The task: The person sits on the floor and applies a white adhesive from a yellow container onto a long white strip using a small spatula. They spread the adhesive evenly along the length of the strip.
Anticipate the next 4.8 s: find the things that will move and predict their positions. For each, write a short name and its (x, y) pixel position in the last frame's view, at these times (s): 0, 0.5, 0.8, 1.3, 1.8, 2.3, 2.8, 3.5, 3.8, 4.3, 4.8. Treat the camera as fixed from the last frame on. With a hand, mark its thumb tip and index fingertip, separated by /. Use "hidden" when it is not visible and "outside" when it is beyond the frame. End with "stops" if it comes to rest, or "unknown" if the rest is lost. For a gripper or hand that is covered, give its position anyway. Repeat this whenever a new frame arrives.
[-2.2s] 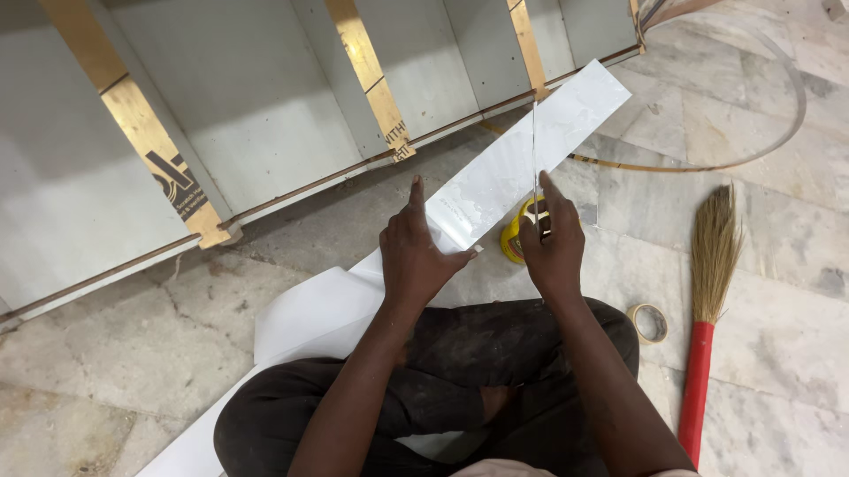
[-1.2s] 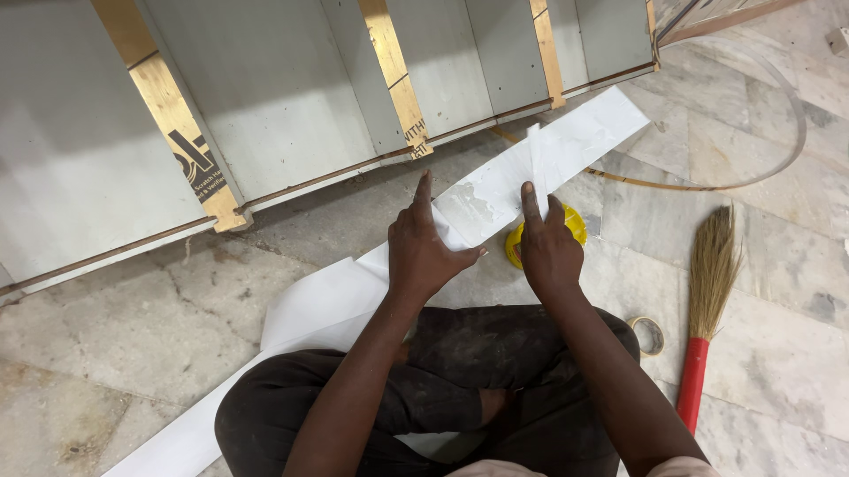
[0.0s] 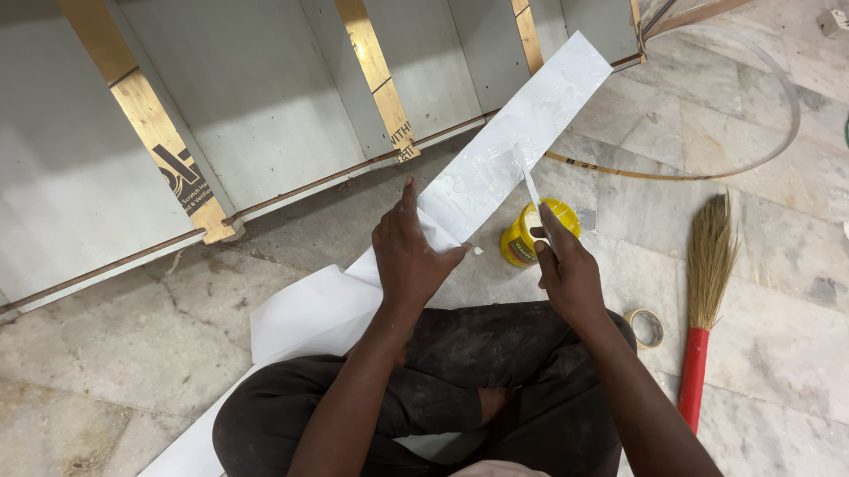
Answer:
long white laminate strip: (484, 172) (478, 166) (484, 168) (487, 166) (480, 173) (492, 185) (511, 218) (506, 247) (492, 250) (468, 255) (441, 270)
thin white spatula strip: (533, 196) (513, 238) (523, 196) (482, 227) (480, 193) (694, 200) (682, 253) (602, 223) (566, 209) (503, 215) (463, 217)
left hand: (468, 249)/(408, 181) (463, 243)/(400, 179) (467, 248)/(407, 183) (465, 251)/(406, 187) (466, 251)/(410, 189) (468, 259)/(416, 188) (494, 274)/(454, 202) (497, 283)/(475, 219) (466, 267)/(439, 225) (428, 272)/(403, 233) (368, 297)/(349, 252)
right hand: (536, 248)/(544, 208) (531, 295)/(528, 249) (534, 245)/(530, 201) (515, 277)/(504, 238) (512, 240)/(495, 203) (669, 226)/(681, 208) (656, 258)/(661, 251) (601, 254)/(607, 242) (565, 240)/(574, 231) (495, 255)/(498, 241) (467, 254)/(463, 240)

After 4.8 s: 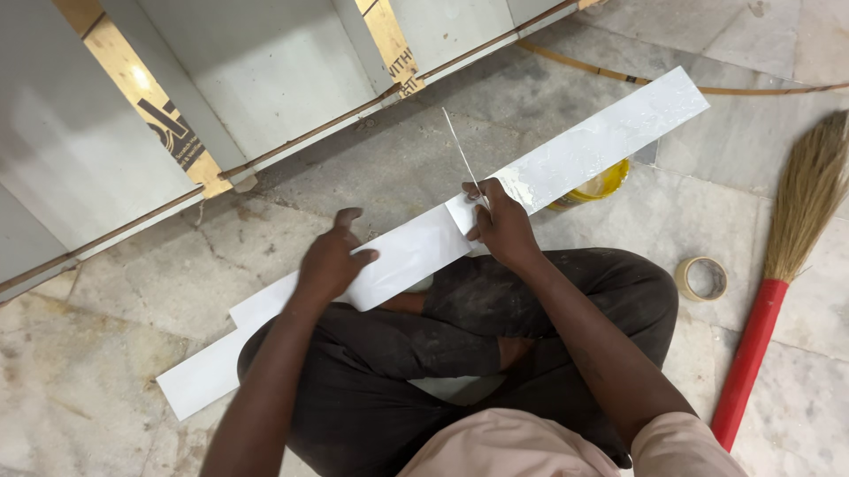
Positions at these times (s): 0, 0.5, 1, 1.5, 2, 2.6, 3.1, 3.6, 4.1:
long white laminate strip: (451, 228) (412, 249) (403, 258) (396, 260) (400, 255) (423, 240) (435, 210) (433, 186) (429, 174)
thin white spatula strip: (470, 170) (416, 211) (407, 219) (412, 217) (431, 213) (652, 149) (645, 206) (632, 199) (632, 199)
left hand: (376, 256)/(357, 210) (296, 279)/(277, 236) (197, 346)/(175, 317) (90, 457)/(44, 433) (288, 337)/(272, 291) (387, 312)/(371, 232) (397, 274)/(378, 201) (410, 241)/(387, 164) (406, 226)/(382, 154)
right hand: (479, 210)/(474, 195) (437, 255)/(433, 204) (430, 261)/(430, 207) (432, 253)/(437, 208) (445, 251)/(456, 211) (648, 197)/(650, 174) (661, 239)/(665, 216) (572, 212)/(566, 176) (522, 232)/(523, 196)

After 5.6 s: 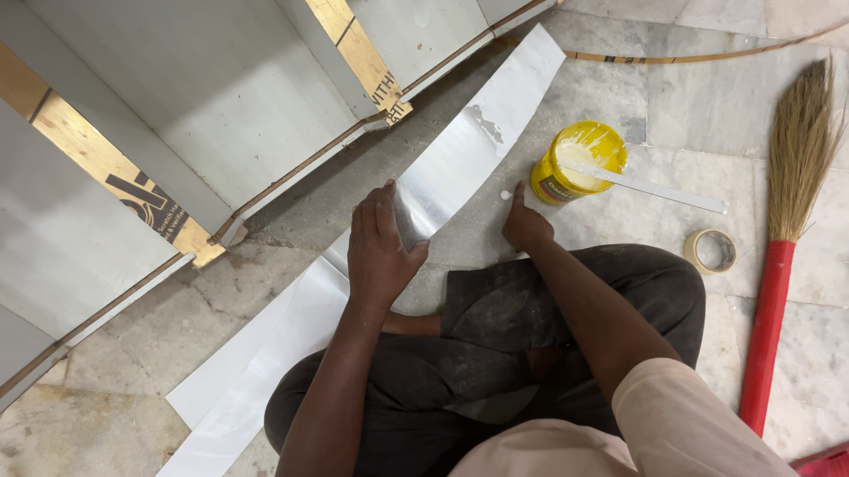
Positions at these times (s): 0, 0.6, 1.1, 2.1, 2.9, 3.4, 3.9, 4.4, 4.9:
right hand: (515, 228)/(526, 182) (509, 208)/(500, 188) (480, 220)/(485, 169) (517, 242)/(518, 193) (502, 228)/(485, 188) (497, 235)/(496, 182) (494, 234)/(495, 196) (503, 206)/(493, 185) (532, 202)/(501, 152)

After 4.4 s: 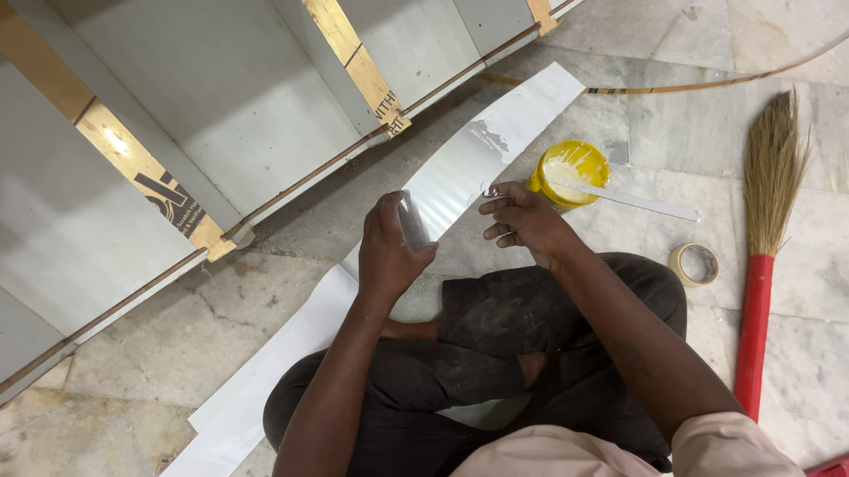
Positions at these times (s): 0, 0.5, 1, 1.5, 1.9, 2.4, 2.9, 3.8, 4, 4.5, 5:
right hand: (498, 214)/(489, 195) (525, 212)/(497, 165) (541, 217)/(504, 181) (536, 237)/(517, 202) (534, 230)/(518, 201) (533, 241)/(516, 207) (527, 244)/(510, 209) (516, 240)/(530, 193) (502, 226)/(525, 175) (527, 201)/(511, 155) (530, 240)/(507, 209)

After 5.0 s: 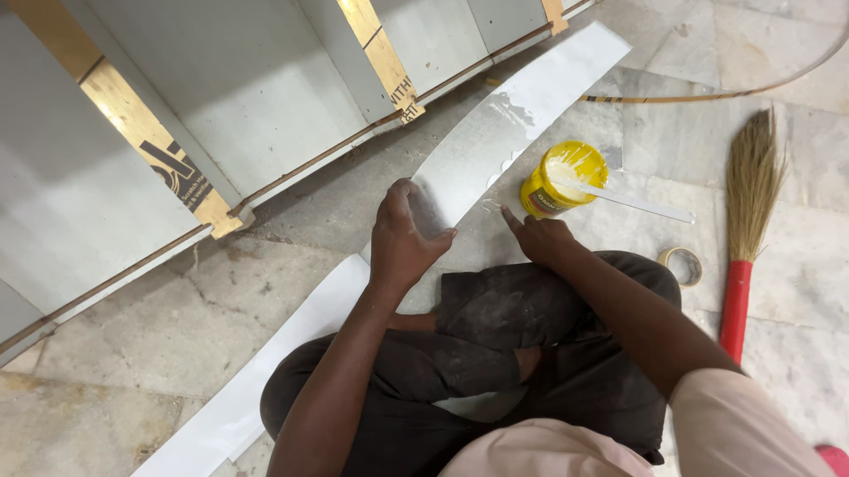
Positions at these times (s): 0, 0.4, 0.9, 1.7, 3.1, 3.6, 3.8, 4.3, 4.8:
long white laminate strip: (459, 170) (463, 163) (465, 169) (468, 166) (463, 163) (462, 169) (460, 171) (467, 166) (495, 146)
left hand: (452, 232)/(412, 185) (453, 235)/(410, 178) (457, 237)/(413, 177) (456, 236)/(412, 174) (455, 232)/(411, 176) (456, 232)/(413, 181) (455, 232)/(414, 184) (457, 232)/(418, 186) (471, 227)/(426, 163)
right hand: (530, 237)/(507, 206) (512, 230)/(509, 200) (505, 228)/(504, 199) (501, 228)/(491, 216) (501, 248)/(521, 198) (523, 199)/(529, 146) (525, 209)/(520, 162) (548, 215)/(530, 190) (653, 217)/(651, 196)

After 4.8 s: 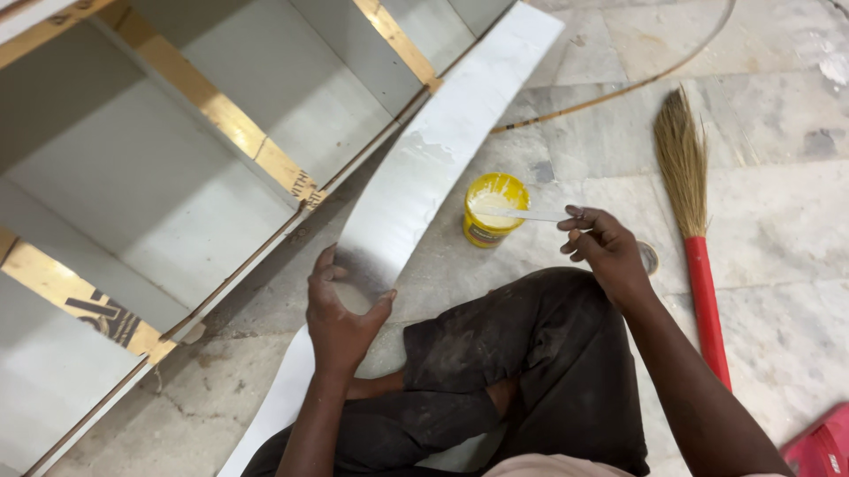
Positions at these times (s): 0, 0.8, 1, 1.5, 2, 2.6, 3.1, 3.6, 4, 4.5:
long white laminate strip: (394, 212) (424, 200) (421, 200) (406, 223) (414, 226) (413, 222) (415, 222) (416, 221) (416, 220) (411, 227)
thin white spatula strip: (547, 216) (538, 213) (539, 214) (550, 199) (517, 205) (558, 215) (562, 215) (559, 211) (534, 187) (486, 223)
left hand: (391, 296)/(329, 248) (418, 270)/(375, 225) (415, 263)/(378, 225) (403, 272)/(367, 230) (412, 275)/(377, 234) stops
right hand: (575, 235)/(569, 213) (558, 230)/(552, 203) (559, 230)/(554, 207) (582, 202)/(572, 190) (539, 202)/(536, 201) (596, 236)/(591, 221) (586, 237)/(574, 238) (583, 223)/(564, 228) (549, 194)/(537, 208) (522, 245)/(504, 221)

